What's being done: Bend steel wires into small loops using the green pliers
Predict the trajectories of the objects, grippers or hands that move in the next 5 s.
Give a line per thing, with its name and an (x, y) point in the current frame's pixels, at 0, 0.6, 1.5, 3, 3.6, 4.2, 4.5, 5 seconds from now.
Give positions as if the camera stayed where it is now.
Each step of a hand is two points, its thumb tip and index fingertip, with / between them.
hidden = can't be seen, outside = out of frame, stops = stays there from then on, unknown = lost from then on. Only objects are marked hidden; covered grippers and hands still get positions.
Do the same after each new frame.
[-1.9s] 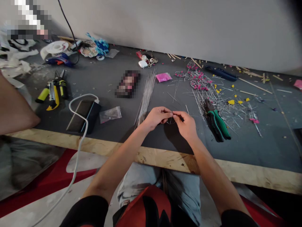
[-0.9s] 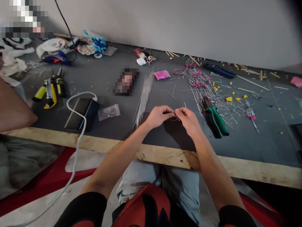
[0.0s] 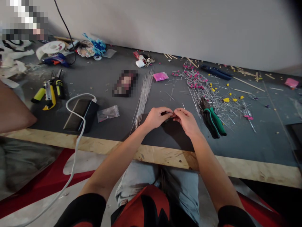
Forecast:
small steel wire loop: (173, 116) (172, 114) (168, 118) (169, 118) (164, 115) (164, 122) (164, 120) (165, 119)
smartphone in black and pink case: (125, 83) (125, 83) (125, 83) (125, 83) (125, 83) (125, 83) (127, 82) (118, 77)
left hand: (172, 114)/(173, 114) (172, 111)/(171, 111) (170, 114)/(169, 115) (169, 115)/(169, 112) (165, 109)/(165, 106) (156, 105)/(156, 106) (134, 92)/(125, 83) (115, 72)/(118, 77)
right hand: (175, 111)/(173, 113) (174, 111)/(174, 108) (171, 114)/(169, 114) (171, 115)/(170, 117) (168, 116)/(167, 113) (167, 119)/(165, 120) (168, 117)/(166, 118) (168, 116)/(166, 117)

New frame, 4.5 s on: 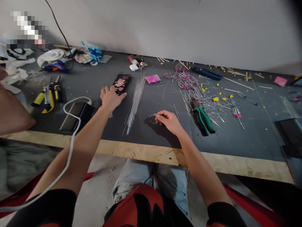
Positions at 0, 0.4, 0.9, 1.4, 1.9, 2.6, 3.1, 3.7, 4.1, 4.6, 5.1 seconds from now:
small steel wire loop: (153, 119) (154, 118) (154, 117) (159, 116) (163, 115) stops
smartphone in black and pink case: (120, 84) (112, 80) (111, 81) (110, 79) (102, 84) (93, 83) (95, 86) (100, 87) (101, 87) (97, 88) (108, 86)
left hand: (127, 94)/(118, 86) (108, 75)/(112, 81) (103, 78)/(111, 80) (101, 80)/(116, 80) (83, 88)/(102, 84) (71, 88)/(88, 79) (72, 92)/(91, 83) (76, 95)/(96, 87) (75, 97)/(97, 88) (72, 93)/(91, 84) (92, 89)/(108, 88)
right hand: (157, 116)/(156, 117) (157, 115)/(156, 116) (158, 114)/(156, 115) (160, 114)/(156, 114) (112, 98)/(118, 90) (98, 99)/(103, 90) (103, 90)/(108, 85) (111, 78)/(113, 80) (112, 78)/(111, 81) (105, 89)/(104, 83) (152, 92)/(150, 88)

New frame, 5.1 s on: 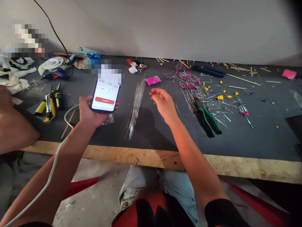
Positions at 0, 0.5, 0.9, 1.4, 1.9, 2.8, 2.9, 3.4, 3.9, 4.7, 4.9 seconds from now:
small steel wire loop: (164, 120) (166, 120) (166, 119) (166, 118) (168, 119) (168, 115) (170, 113) (166, 112) (165, 110) (163, 113) (164, 114)
smartphone in black and pink case: (107, 91) (114, 85) (114, 84) (113, 84) (113, 83) (119, 84) (120, 84) (121, 88) (119, 90) stops
left hand: (90, 96)/(108, 93) (107, 87)/(117, 86) (108, 85)/(117, 85) stops
right hand: (153, 95)/(151, 91) (166, 117)/(167, 111) (167, 117)/(165, 113) (167, 118)/(166, 113) (169, 118)/(167, 112) (172, 113)/(169, 109) (173, 111)/(171, 107) (172, 110)/(172, 100) (168, 112)/(167, 105) (169, 112)/(168, 111) (169, 111)/(168, 111)

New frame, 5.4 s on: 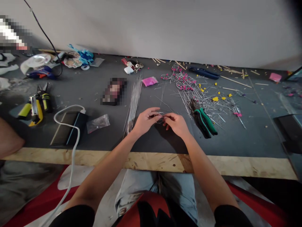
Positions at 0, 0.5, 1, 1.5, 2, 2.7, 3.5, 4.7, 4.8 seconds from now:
left hand: (161, 117)/(160, 110) (159, 114)/(160, 113) (159, 114)/(159, 114) (158, 113)/(157, 114) (158, 113)/(158, 115) (155, 115)/(155, 117) (164, 123)/(167, 121) (158, 119)/(162, 114) (158, 119)/(163, 115)
right hand: (165, 118)/(162, 118) (165, 118)/(163, 117) (164, 120)/(161, 120) (163, 121)/(160, 122) (163, 120)/(160, 120) (160, 126)/(157, 127) (167, 114)/(164, 113) (161, 118)/(163, 118) (161, 118)/(163, 118)

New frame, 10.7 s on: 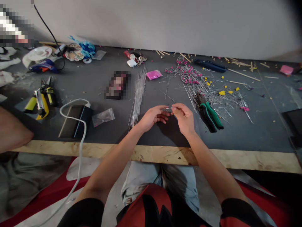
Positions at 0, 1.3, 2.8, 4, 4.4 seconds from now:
small steel wire loop: (169, 110) (174, 124) (175, 128) (172, 126) (172, 127)
green-handled pliers: (208, 113) hidden (195, 158) (194, 154) (192, 149)
left hand: (164, 109)/(169, 108) (175, 119)/(175, 114) (175, 121)/(171, 123) (173, 122)/(169, 126) (172, 124)/(169, 127)

